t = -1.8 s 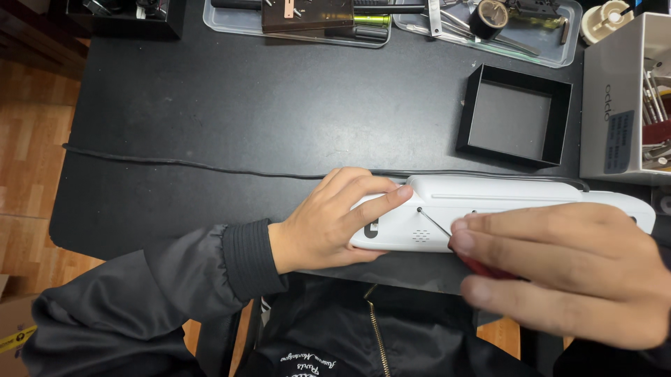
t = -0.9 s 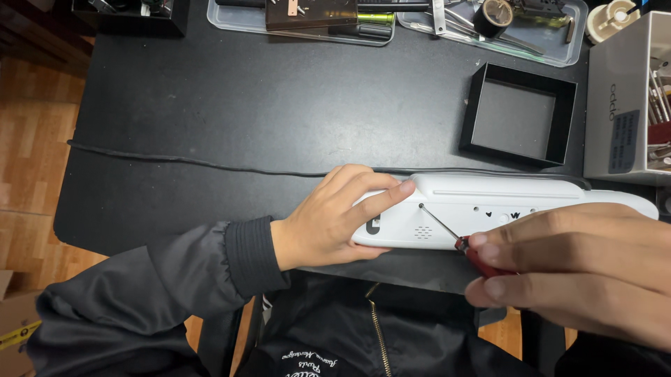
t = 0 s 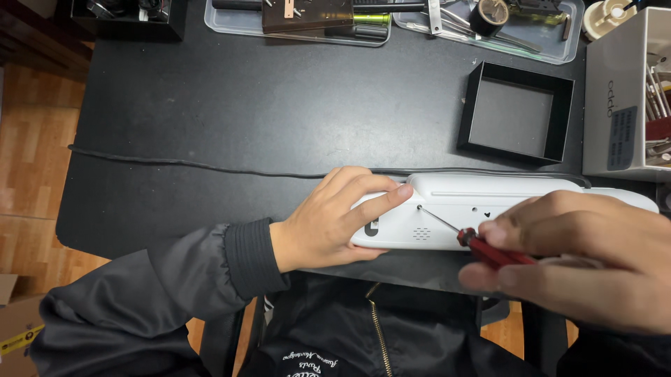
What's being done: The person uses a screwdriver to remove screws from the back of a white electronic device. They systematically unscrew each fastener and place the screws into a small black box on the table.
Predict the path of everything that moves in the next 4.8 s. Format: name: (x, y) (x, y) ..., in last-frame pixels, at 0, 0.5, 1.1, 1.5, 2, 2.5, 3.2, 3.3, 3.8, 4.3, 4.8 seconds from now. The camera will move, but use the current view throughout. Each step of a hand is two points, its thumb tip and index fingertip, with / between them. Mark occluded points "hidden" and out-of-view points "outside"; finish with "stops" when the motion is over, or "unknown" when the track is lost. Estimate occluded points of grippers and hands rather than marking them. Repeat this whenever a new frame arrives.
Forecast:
right hand: (477, 290)/(487, 259) (498, 296)/(488, 244) (489, 262)/(475, 234) (486, 286)/(470, 236) (471, 269)/(472, 287) (479, 286)/(465, 246) (467, 271)/(458, 252) (485, 281)/(465, 261) (484, 284)/(459, 261) (488, 285)/(458, 267) (452, 280)/(473, 265)

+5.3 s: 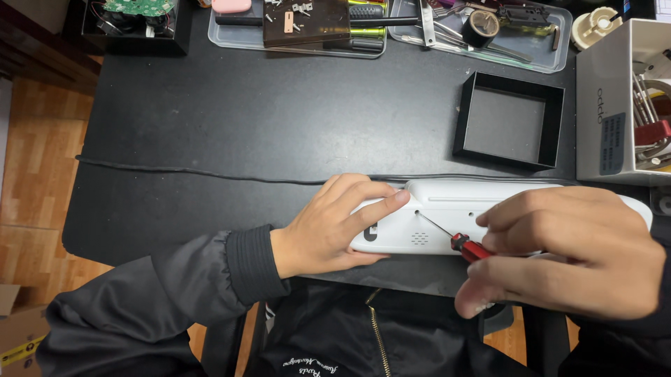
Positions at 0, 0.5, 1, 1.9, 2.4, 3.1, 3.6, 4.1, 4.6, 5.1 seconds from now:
red-handled screwdriver: (467, 247) (466, 250) (457, 242) (468, 248) (471, 257) (472, 260) (562, 169) (512, 130) (531, 116) (501, 116)
long white electronic device: (500, 218) (499, 216) (498, 216) (500, 219) (502, 219) (505, 220) (504, 218) (500, 216) (488, 212) (472, 213)
left hand: (394, 251)/(403, 197) (393, 249)/(404, 196) (394, 250)/(402, 195) (390, 254)/(400, 205) (391, 255)/(399, 202) (393, 253)/(400, 200) (393, 254)/(398, 195) (395, 256)/(399, 193) (391, 259)/(394, 190) (390, 261)/(388, 190)
right hand: (461, 290)/(466, 268) (499, 292)/(458, 267) (460, 281)/(442, 247) (471, 302)/(471, 247) (499, 286)/(475, 278) (499, 267)/(465, 265) (561, 189)/(597, 153) (484, 138)/(482, 125) (482, 125)/(494, 126) (489, 124)/(490, 121)

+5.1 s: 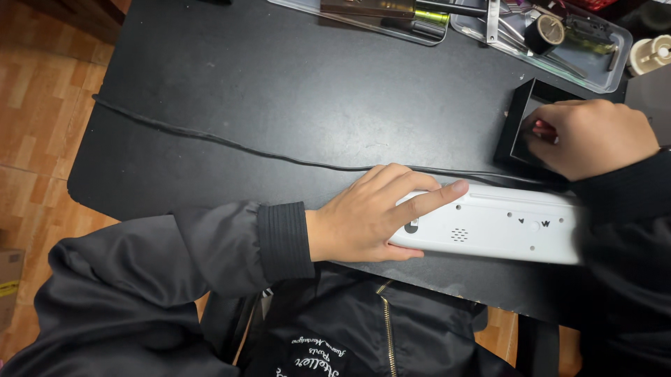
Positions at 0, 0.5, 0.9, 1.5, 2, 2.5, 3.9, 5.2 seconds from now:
red-handled screwdriver: (550, 130) (532, 173) (492, 231) (498, 231) (496, 229) (506, 219) (484, 238) (480, 235)
long white electronic device: (536, 225) (535, 229) (533, 236) (527, 237) (527, 237) (530, 234) (533, 231) (534, 230)
left hand: (423, 259)/(457, 188) (419, 260)/(451, 190) (415, 255)/(436, 188) (422, 258)/(434, 191) (420, 257)/(435, 190) (412, 258)/(438, 181) (419, 253)/(439, 174) (422, 255)/(444, 178)
right hand: (538, 136)/(536, 133) (495, 180)/(501, 162) (434, 238)/(440, 231) (442, 232)/(441, 222) (445, 223)/(437, 214) (464, 237)/(458, 213) (487, 270)/(505, 237) (478, 271)/(497, 235)

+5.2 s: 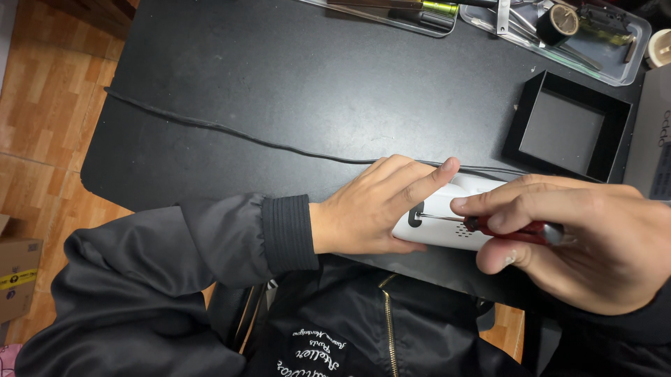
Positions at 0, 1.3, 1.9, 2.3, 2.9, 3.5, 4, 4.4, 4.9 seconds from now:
red-handled screwdriver: (484, 224) (467, 234) (470, 237) (463, 238) (466, 228) (469, 230) (469, 234) (468, 234) (483, 225)
right hand: (481, 261)/(502, 224) (484, 254)/(467, 239) (479, 266)/(468, 253) (471, 277)/(455, 259) (474, 257)/(462, 245) (463, 253)/(466, 239) (477, 262)/(474, 246) (470, 261)/(459, 259) (464, 241)/(492, 220)

